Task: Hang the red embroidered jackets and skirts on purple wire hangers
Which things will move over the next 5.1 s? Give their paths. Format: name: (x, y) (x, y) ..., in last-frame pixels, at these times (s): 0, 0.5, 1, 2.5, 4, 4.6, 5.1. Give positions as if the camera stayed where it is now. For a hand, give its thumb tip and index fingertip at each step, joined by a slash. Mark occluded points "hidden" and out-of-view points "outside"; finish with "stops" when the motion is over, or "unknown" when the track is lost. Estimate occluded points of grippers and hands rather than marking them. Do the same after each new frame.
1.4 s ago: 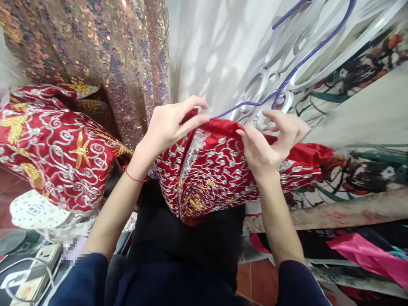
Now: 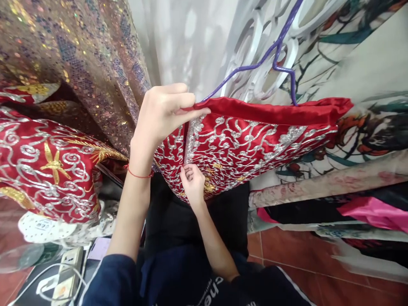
red embroidered skirt: (229, 149) (231, 150) (232, 149) (223, 147) (226, 151) (221, 149) (234, 140)
left hand: (209, 109)/(180, 118) (213, 111)/(180, 122) (213, 112)/(176, 123) (181, 178)/(178, 181) (177, 157)/(176, 161) (143, 80)/(147, 89) (148, 74)/(148, 95)
right hand: (183, 168)/(184, 171) (185, 171)/(186, 175) (187, 171)/(187, 176) (175, 170)/(175, 170) (182, 124)/(179, 123) (302, 129)/(294, 133) (360, 103)/(361, 107)

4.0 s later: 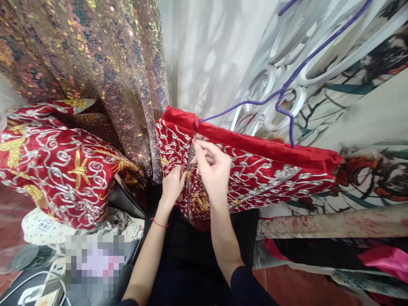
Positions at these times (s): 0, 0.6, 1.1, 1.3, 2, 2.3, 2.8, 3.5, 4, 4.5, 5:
red embroidered skirt: (235, 174) (231, 173) (246, 166) (237, 171) (232, 170) (233, 172) (232, 175) (238, 175) stops
left hand: (185, 173)/(183, 177) (168, 105)/(169, 111) (172, 100)/(169, 116) unknown
right hand: (198, 146)/(194, 145) (313, 164)/(304, 167) (371, 149)/(371, 153) (331, 157)/(334, 159) (225, 191)/(222, 191) (191, 185)/(189, 175) (186, 175)/(185, 174) (190, 188)/(191, 185) (189, 192)/(188, 194) (190, 192)/(191, 190) (186, 194)/(180, 190)

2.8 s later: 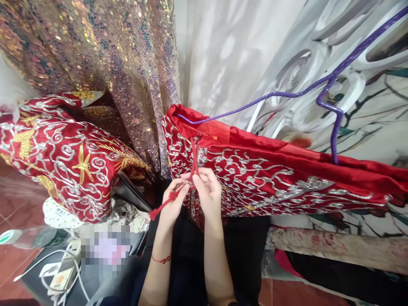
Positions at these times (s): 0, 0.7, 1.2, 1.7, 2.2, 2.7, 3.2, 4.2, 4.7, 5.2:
red embroidered skirt: (245, 178) (254, 180) (255, 177) (254, 178) (252, 178) stops
left hand: (190, 185)/(189, 183) (188, 190)/(190, 185) (190, 192)/(193, 187) (186, 187)/(186, 182) (195, 167)/(192, 165) (193, 176)/(190, 177) (189, 186)/(177, 173) (187, 183)/(177, 179) (186, 186)/(180, 183) (186, 187)/(181, 179)
right hand: (193, 176)/(193, 174) (197, 190)/(198, 186) (195, 194)/(195, 196) (196, 193)/(198, 191) (192, 195)/(186, 190) (195, 176)/(194, 173) (197, 175)/(196, 178) (199, 180)/(197, 180) (194, 181)/(191, 179) (189, 189)/(188, 188)

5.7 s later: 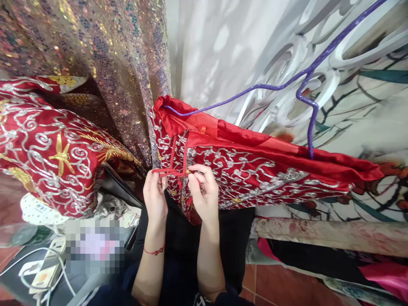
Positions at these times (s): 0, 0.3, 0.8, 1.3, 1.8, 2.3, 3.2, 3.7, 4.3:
red embroidered skirt: (237, 173) (237, 173) (235, 173) (221, 169) (235, 171) (227, 171) (230, 175) (229, 174) (220, 172)
left hand: (158, 171)/(161, 180) (153, 166)/(161, 179) (180, 165)/(181, 153) (137, 120)/(141, 117) (185, 128)/(184, 128) (176, 135)/(182, 139) (193, 167)/(183, 162) (178, 139)/(175, 140) (158, 116)/(157, 120)
right hand: (190, 175)/(188, 170) (192, 175)/(189, 171) (185, 163)/(185, 152) (237, 149)/(229, 155) (187, 134)/(183, 135) (214, 127)/(204, 134) (187, 155)/(175, 156) (193, 142)/(184, 138) (226, 136)/(221, 134)

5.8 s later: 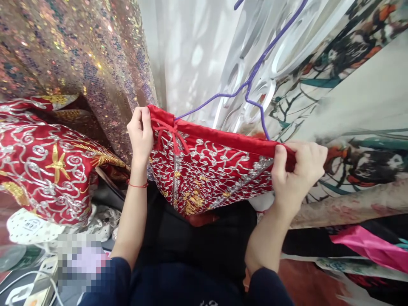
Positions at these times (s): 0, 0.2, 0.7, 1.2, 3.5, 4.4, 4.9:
red embroidered skirt: (214, 168) (212, 169) (211, 174) (216, 188) stops
red and gold embroidered jacket: (46, 162) (46, 162) (46, 162) (49, 173) (149, 214) (152, 175) (148, 184)
left hand: (146, 106)/(154, 118) (146, 114)/(155, 118) (168, 151)/(157, 129) (156, 209)/(160, 202) (20, 272)/(34, 260) (162, 143)/(126, 117) (120, 136)/(129, 132)
right hand: (279, 146)/(274, 149) (267, 149)/(274, 154) (254, 151)/(279, 141) (67, 225)/(54, 224) (125, 143)/(126, 144) (189, 55)/(179, 48) (182, 110)/(184, 113)

